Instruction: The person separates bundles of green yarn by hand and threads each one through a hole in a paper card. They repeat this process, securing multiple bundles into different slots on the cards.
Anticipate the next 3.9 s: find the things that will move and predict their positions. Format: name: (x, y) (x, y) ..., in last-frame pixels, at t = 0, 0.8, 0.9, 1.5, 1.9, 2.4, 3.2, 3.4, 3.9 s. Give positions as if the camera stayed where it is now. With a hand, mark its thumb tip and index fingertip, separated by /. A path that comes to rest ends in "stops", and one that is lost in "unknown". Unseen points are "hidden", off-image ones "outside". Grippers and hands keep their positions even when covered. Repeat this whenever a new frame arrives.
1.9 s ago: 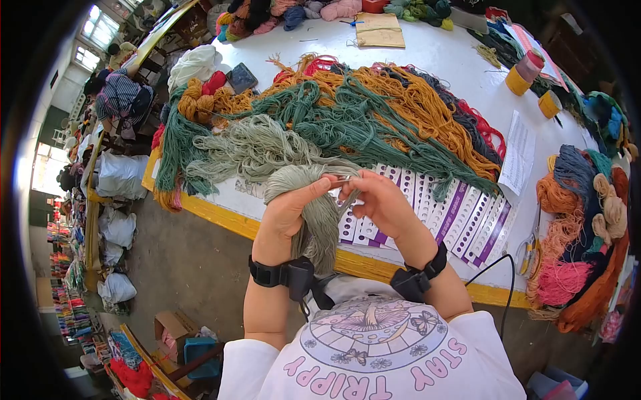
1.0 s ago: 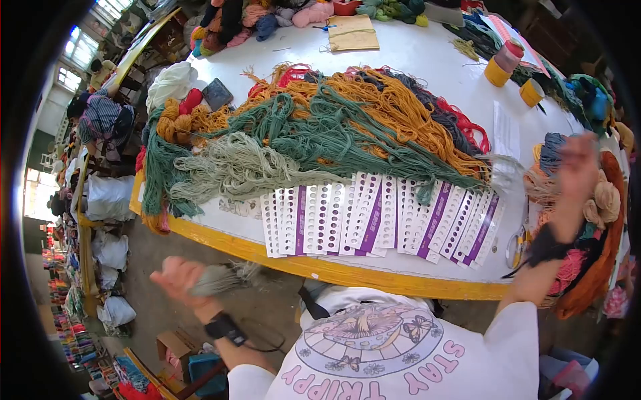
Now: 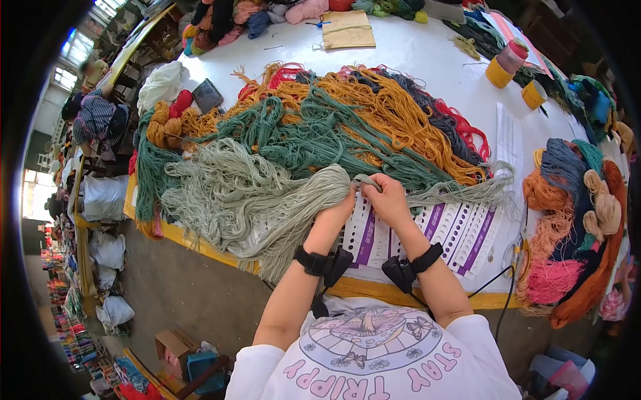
large pale green yarn skein: (312, 198) (310, 197) (303, 196) (306, 187) (300, 180) (279, 195) (278, 191) (261, 203) (300, 231)
thin pale green yarn bundle: (449, 193) (445, 192) (445, 191) (441, 191) (435, 190) (328, 181) (319, 182) (306, 187) hidden
left hand: (351, 185)/(344, 187) (346, 190)/(341, 187) (335, 188)/(330, 185) (349, 191)/(350, 196) (334, 178)/(337, 179) (330, 181)/(326, 168) (306, 188)/(305, 176) (275, 179)/(299, 177) (325, 204)/(353, 202)
right hand: (366, 185)/(365, 185) (371, 180)/(366, 187) (371, 180)/(366, 186) (360, 189)/(361, 182) (363, 182)/(360, 178) (357, 183)/(361, 182) (352, 192)/(354, 181) (337, 198)/(337, 192) (358, 217)/(351, 216)

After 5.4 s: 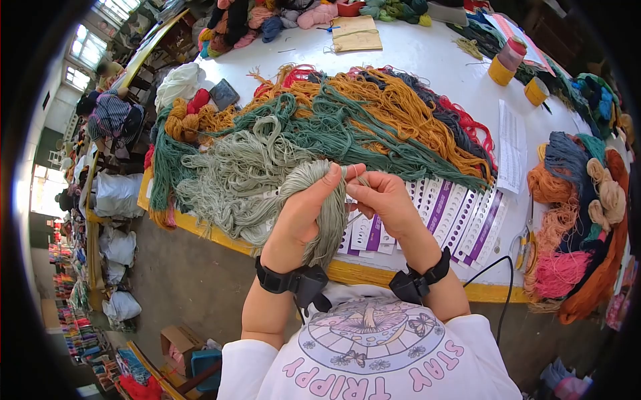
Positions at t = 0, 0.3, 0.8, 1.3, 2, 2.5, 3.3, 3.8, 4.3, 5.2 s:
left hand: (334, 165)/(359, 171) (330, 164)/(354, 170) (325, 158)/(355, 170) (326, 159)/(350, 167) (335, 163)/(357, 170) (334, 163)/(355, 170) (329, 163)/(357, 172) (340, 177)/(346, 174) (346, 181)/(351, 174) (331, 168)/(350, 172)
right hand: (349, 187)/(347, 190) (356, 184)/(351, 187) (347, 192)/(342, 188) (355, 183)/(348, 185) (350, 186)/(348, 187) (356, 185)/(351, 185) (348, 187)/(345, 189) (364, 179)/(358, 181) (361, 180)/(353, 183) (362, 176)/(353, 178)

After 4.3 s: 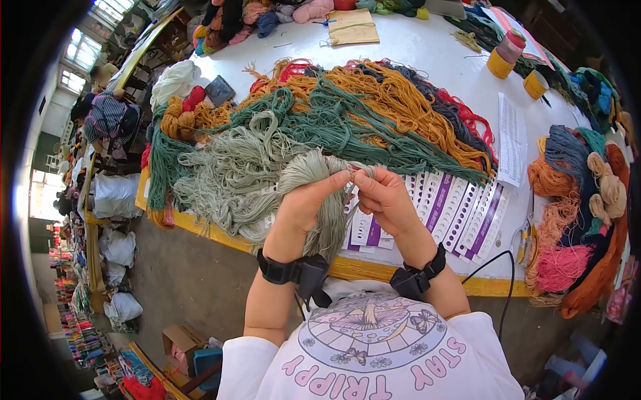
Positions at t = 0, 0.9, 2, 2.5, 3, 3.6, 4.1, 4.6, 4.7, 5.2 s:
large pale green yarn skein: (312, 181) (314, 185) (308, 184) (294, 196) (266, 256) (200, 256) (310, 187) (309, 188) (309, 189) (315, 186)
thin pale green yarn bundle: (361, 171) (356, 166) (352, 170) (346, 176) (469, 185) (545, 199) (464, 167) stops
left hand: (345, 175)/(350, 168) (330, 163)/(349, 166) (335, 171)/(343, 165) (289, 173)/(299, 161) (150, 266)/(152, 257) (73, 291)/(68, 272) (384, 174)/(385, 177) (369, 172)/(362, 170) (369, 172)/(361, 171) (372, 173)/(376, 176)
right hand: (361, 175)/(352, 177) (362, 170)/(352, 172) (356, 174)/(353, 176) (373, 162)/(367, 169) (563, 154)/(565, 162) (625, 166)/(624, 164) (393, 163)/(381, 169) (385, 171)/(384, 169) stops

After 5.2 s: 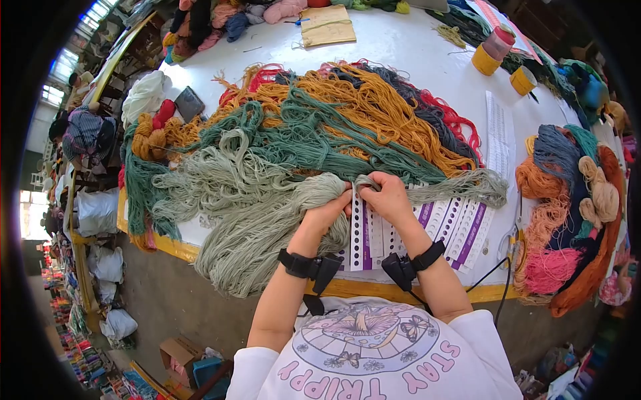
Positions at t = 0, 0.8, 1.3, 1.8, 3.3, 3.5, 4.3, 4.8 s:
large pale green yarn skein: (292, 208) (283, 206) (292, 205) (226, 188) (295, 222) (305, 225) (297, 214) (302, 211)
thin pale green yarn bundle: (449, 188) (442, 187) (443, 186) (287, 167) (240, 189) hidden hidden hidden
left hand: (351, 190)/(356, 193) (331, 189)/(328, 184) (354, 204)/(352, 203) (209, 143)/(215, 137) (320, 184)/(358, 185) (333, 189)/(364, 194) (318, 175)/(353, 184) (321, 177)/(354, 181)
right hand: (364, 187)/(366, 191) (367, 183)/(361, 184) (363, 194)/(357, 187) (364, 184)/(362, 179) (344, 207)/(339, 205) (367, 203)/(358, 203) (356, 198)/(345, 206) (356, 194)/(351, 196)

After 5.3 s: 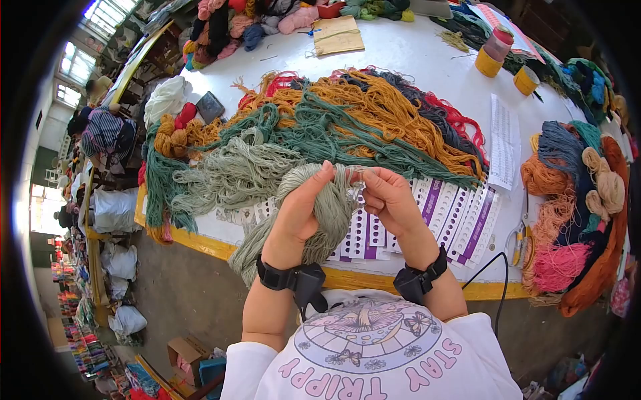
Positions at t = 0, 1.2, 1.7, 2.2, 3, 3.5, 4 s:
left hand: (322, 164)/(346, 170) (318, 160)/(352, 166) (322, 162)/(353, 168) (333, 174)/(349, 170) stops
right hand: (370, 170)/(359, 178) (363, 174)/(357, 179) (354, 186)/(351, 186) (352, 186)/(349, 187) (353, 186)/(348, 187) (358, 184)/(353, 181) (352, 182)/(350, 188)

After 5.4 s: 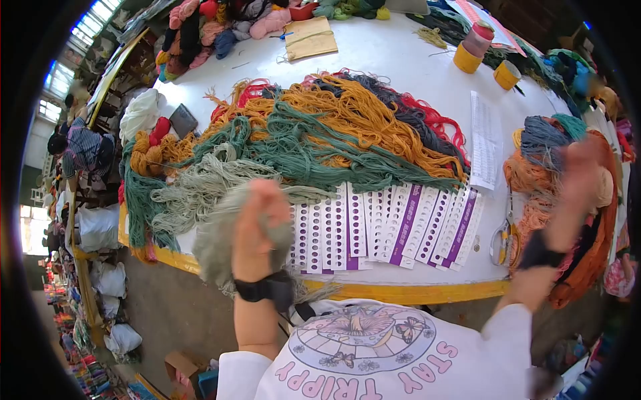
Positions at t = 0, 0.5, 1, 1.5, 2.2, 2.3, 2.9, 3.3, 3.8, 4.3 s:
large pale green yarn skein: (232, 232) (285, 223) (286, 222) (289, 218) (276, 210) (277, 210) (287, 207) (216, 192) (290, 206) (253, 198)
thin pale green yarn bundle: hidden (437, 183) (439, 180) (435, 182) (429, 183) (428, 183) (429, 183) (285, 180) (275, 171) (300, 187)
left hand: (256, 192)/(274, 192) (359, 197)/(359, 196) (350, 194)/(343, 197) (347, 193)/(351, 204) (318, 194)/(315, 195) (321, 196)/(316, 194) (335, 188)/(335, 190) (207, 152)/(209, 144) (332, 196)/(331, 190) (282, 175)/(275, 171)
right hand: (583, 156)/(574, 147) (369, 195)/(365, 194) (370, 183)/(368, 184) (357, 194)/(361, 192) (364, 186)/(359, 188) (364, 185)/(359, 188) (360, 188)/(358, 183) (358, 185)/(359, 186) (352, 193)/(353, 188) (352, 192)/(351, 179)

